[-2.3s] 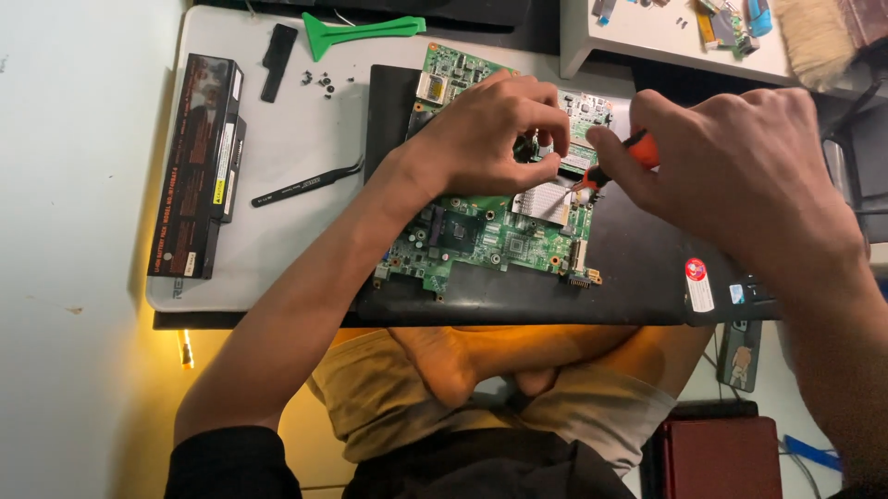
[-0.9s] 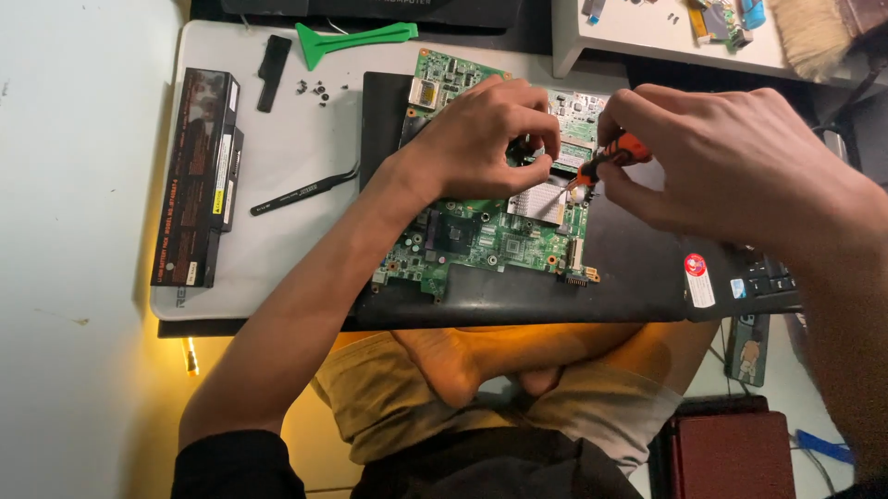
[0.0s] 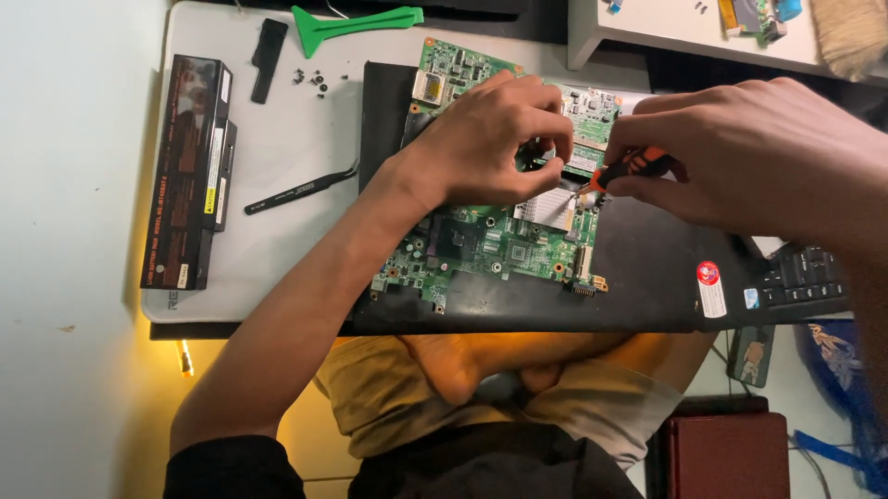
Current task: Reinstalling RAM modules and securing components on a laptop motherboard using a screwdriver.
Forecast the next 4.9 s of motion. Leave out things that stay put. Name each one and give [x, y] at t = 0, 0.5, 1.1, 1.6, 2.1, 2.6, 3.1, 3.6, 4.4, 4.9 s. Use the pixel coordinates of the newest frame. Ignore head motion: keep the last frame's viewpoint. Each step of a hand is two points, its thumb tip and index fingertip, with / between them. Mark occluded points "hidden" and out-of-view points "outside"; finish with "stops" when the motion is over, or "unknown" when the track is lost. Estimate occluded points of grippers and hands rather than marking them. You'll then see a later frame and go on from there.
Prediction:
orange and black screwdriver: [624, 168] [631, 170] [627, 172] [627, 170] [644, 104] [612, 104] [631, 92] [647, 86] [678, 88] [665, 82]
left hand: [558, 163]/[556, 162] [552, 164]/[544, 171] [548, 160]/[542, 171] [552, 159]/[545, 168] [571, 153]/[567, 142] [548, 93]/[558, 83] [537, 87]/[548, 71] [558, 78]/[556, 67] [568, 77]/[568, 66] [569, 73]/[564, 68]
right hand: [614, 191]/[628, 170] [603, 197]/[630, 172] [612, 191]/[618, 183] [605, 192]/[613, 185] [616, 112]/[620, 103] [582, 102]/[599, 89] [602, 91]/[618, 80] [621, 81]/[636, 71] [649, 89]/[668, 65] [635, 93]/[671, 49]

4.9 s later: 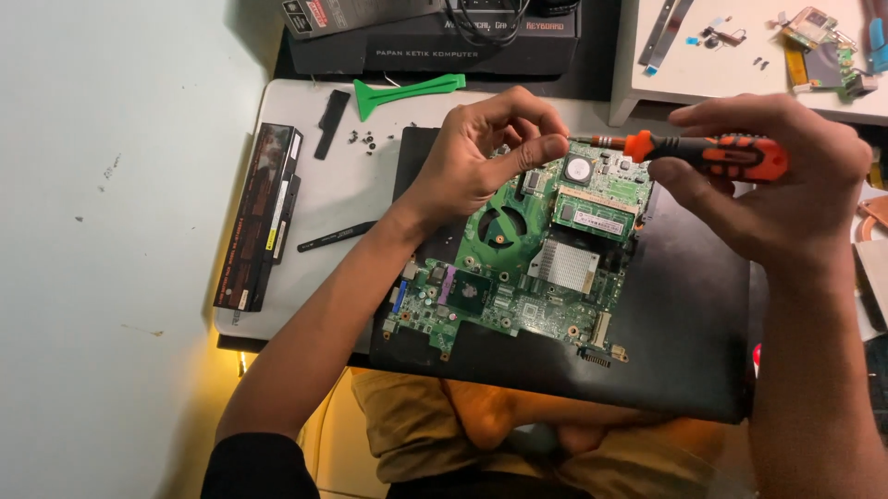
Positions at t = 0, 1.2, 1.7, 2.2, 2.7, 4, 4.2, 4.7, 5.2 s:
orange and black screwdriver: [685, 151] [665, 216] [714, 187] [748, 167] [727, 171] [644, 197] [645, 200] [644, 193] [665, 144]
left hand: [564, 148]/[562, 142] [539, 143]/[532, 159] [543, 162]/[530, 173] [545, 189]/[549, 188] [499, 147]/[498, 150] [338, 114]/[346, 127] [342, 120]/[344, 133] [351, 127]/[353, 133] [439, 82]/[437, 90]
right hand: [653, 161]/[690, 119] [680, 171]/[704, 208] unknown

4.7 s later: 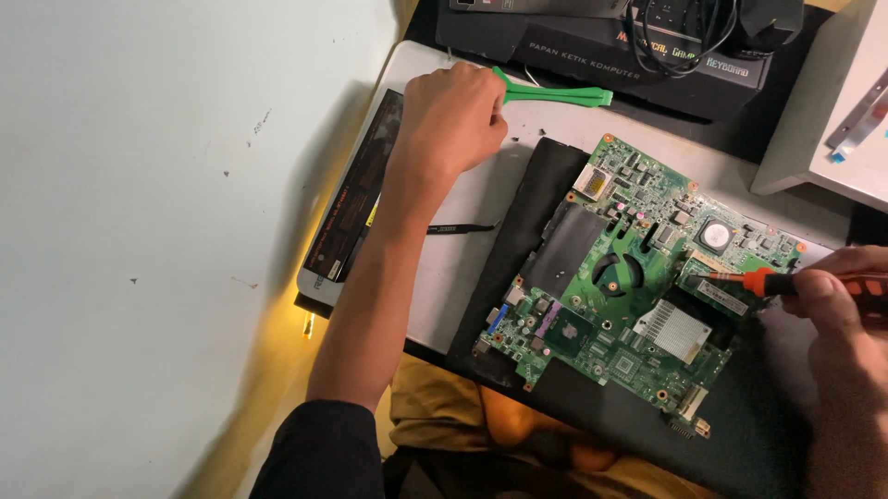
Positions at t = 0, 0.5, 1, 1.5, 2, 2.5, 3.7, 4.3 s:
orange and black screwdriver: [783, 284] [853, 259] [841, 263] [824, 266] [836, 267] [828, 265] [792, 307] [735, 324]
left hand: [474, 115]/[478, 125] [632, 125]/[624, 131] [724, 206]/[719, 215] [721, 198]/[715, 208] [718, 199]/[715, 208] [721, 201]/[712, 213] [673, 333]/[671, 324] [647, 326]/[651, 319]
right hand: [813, 279]/[812, 273] [850, 251]/[877, 253] [842, 257]/[870, 261] [813, 267]/[870, 261] [829, 271]/[884, 262] [818, 267]/[878, 263] [737, 302]/[819, 253] [681, 322]/[749, 295]

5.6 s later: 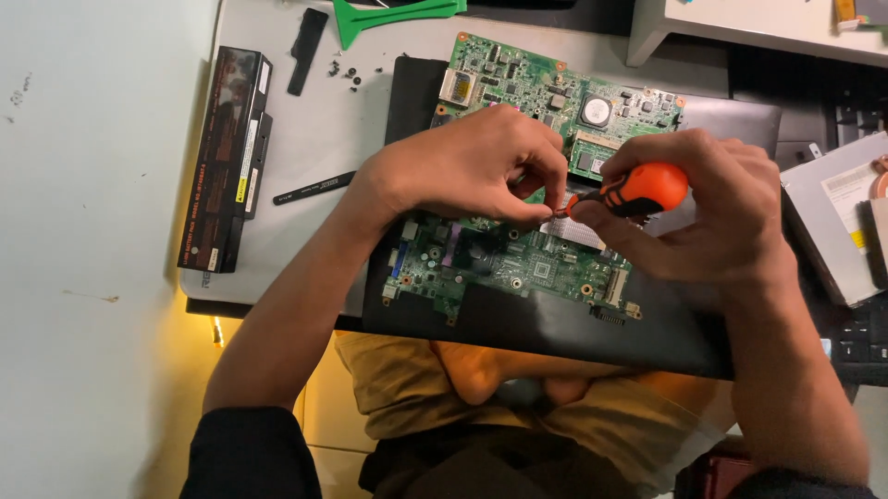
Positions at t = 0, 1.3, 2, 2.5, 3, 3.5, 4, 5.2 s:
orange and black screwdriver: [627, 194] [672, 176] [669, 175] [634, 190] [633, 195] [627, 178] [618, 174] [563, 207]
tiny dark screw: hidden [562, 192] [557, 190] [555, 212] [552, 217] hidden hidden hidden
left hand: [551, 215]/[549, 214] [554, 195]/[560, 202] [551, 200]/[558, 197] [555, 209]/[556, 207] [550, 216]/[554, 213] [555, 226]/[554, 212] [563, 228]/[565, 198] [554, 227]/[572, 176]
right hand: [572, 205]/[617, 166] [633, 176]/[689, 138] [625, 172]/[689, 132] [589, 195]/[628, 168] [592, 195]/[625, 171] [583, 199]/[641, 129] [550, 204]/[687, 199] [506, 222]/[566, 168]

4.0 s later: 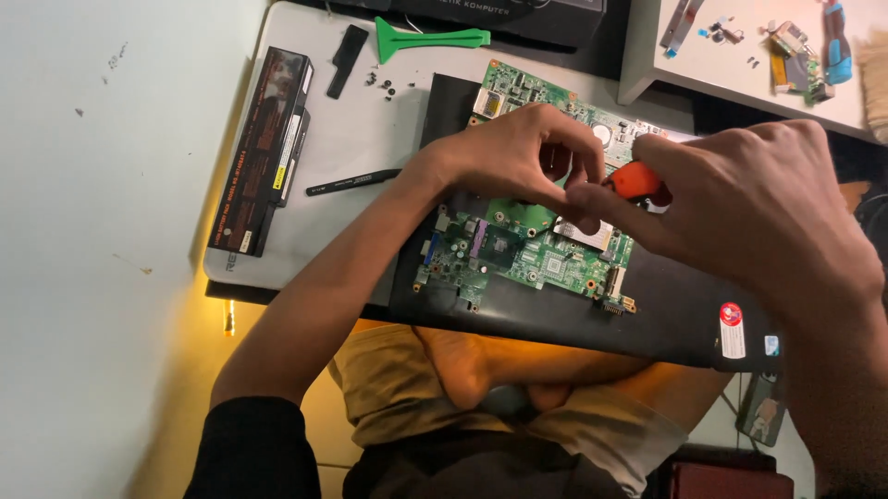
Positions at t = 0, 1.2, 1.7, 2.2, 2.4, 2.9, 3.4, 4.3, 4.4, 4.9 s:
orange and black screwdriver: [633, 183] [596, 203] [605, 188] [595, 199] [585, 176] hidden hidden [721, 93] [719, 43] [616, 85]
left hand: [588, 224]/[589, 200] [574, 227]/[582, 189] [584, 241]/[570, 221] [573, 203]/[570, 203] [557, 191]/[581, 198] [563, 182]/[575, 198] [566, 178]/[576, 201] [610, 171]/[592, 175] [583, 190]/[588, 182] [573, 238]/[575, 189]
right hand: [575, 205]/[686, 206] [553, 211]/[598, 172] [589, 169]/[647, 190] [588, 224]/[606, 170] [577, 192]/[637, 195] [581, 219]/[587, 191] [586, 203]/[631, 207] [681, 84]/[686, 81] [711, 33]/[708, 25] [604, 83]/[609, 71]

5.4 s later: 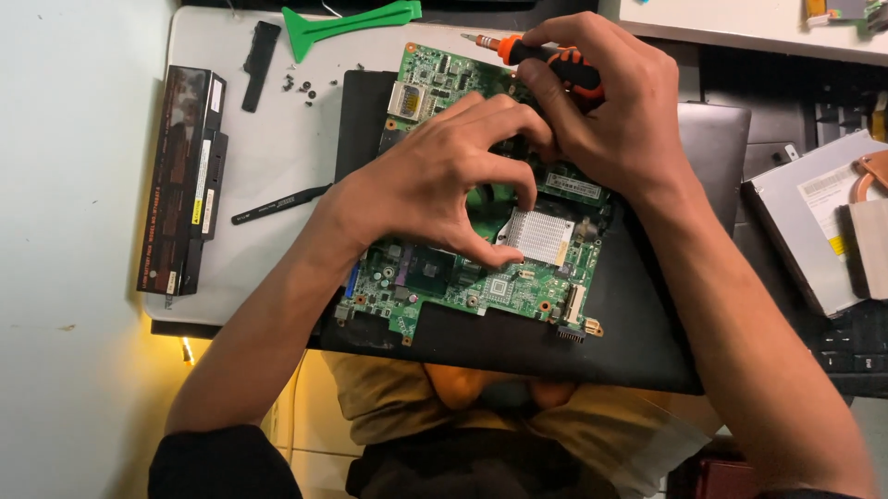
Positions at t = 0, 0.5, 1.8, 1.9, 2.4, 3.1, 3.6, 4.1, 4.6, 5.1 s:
orange and black screwdriver: [544, 61] [546, 61] [547, 63] [548, 63] [546, 65] [549, 63] [560, 64] [574, 48] [553, 50] [584, 25]
left hand: [520, 251]/[516, 206] [516, 250]/[517, 203] [539, 211]/[520, 202] [529, 258]/[518, 205] [539, 217]/[521, 201] [517, 112]/[506, 114] [522, 117]/[500, 112] [531, 143]/[485, 137] [529, 135]/[503, 129] [516, 126]/[497, 117]
right hand: [523, 60]/[530, 46] [527, 61]/[533, 47] [532, 62]/[536, 46] [532, 63]/[536, 47] [532, 64]/[535, 49] [532, 66]/[534, 48] [537, 65]/[536, 33] [561, 51]/[564, 24] [537, 65]/[536, 29] [574, 42]/outside

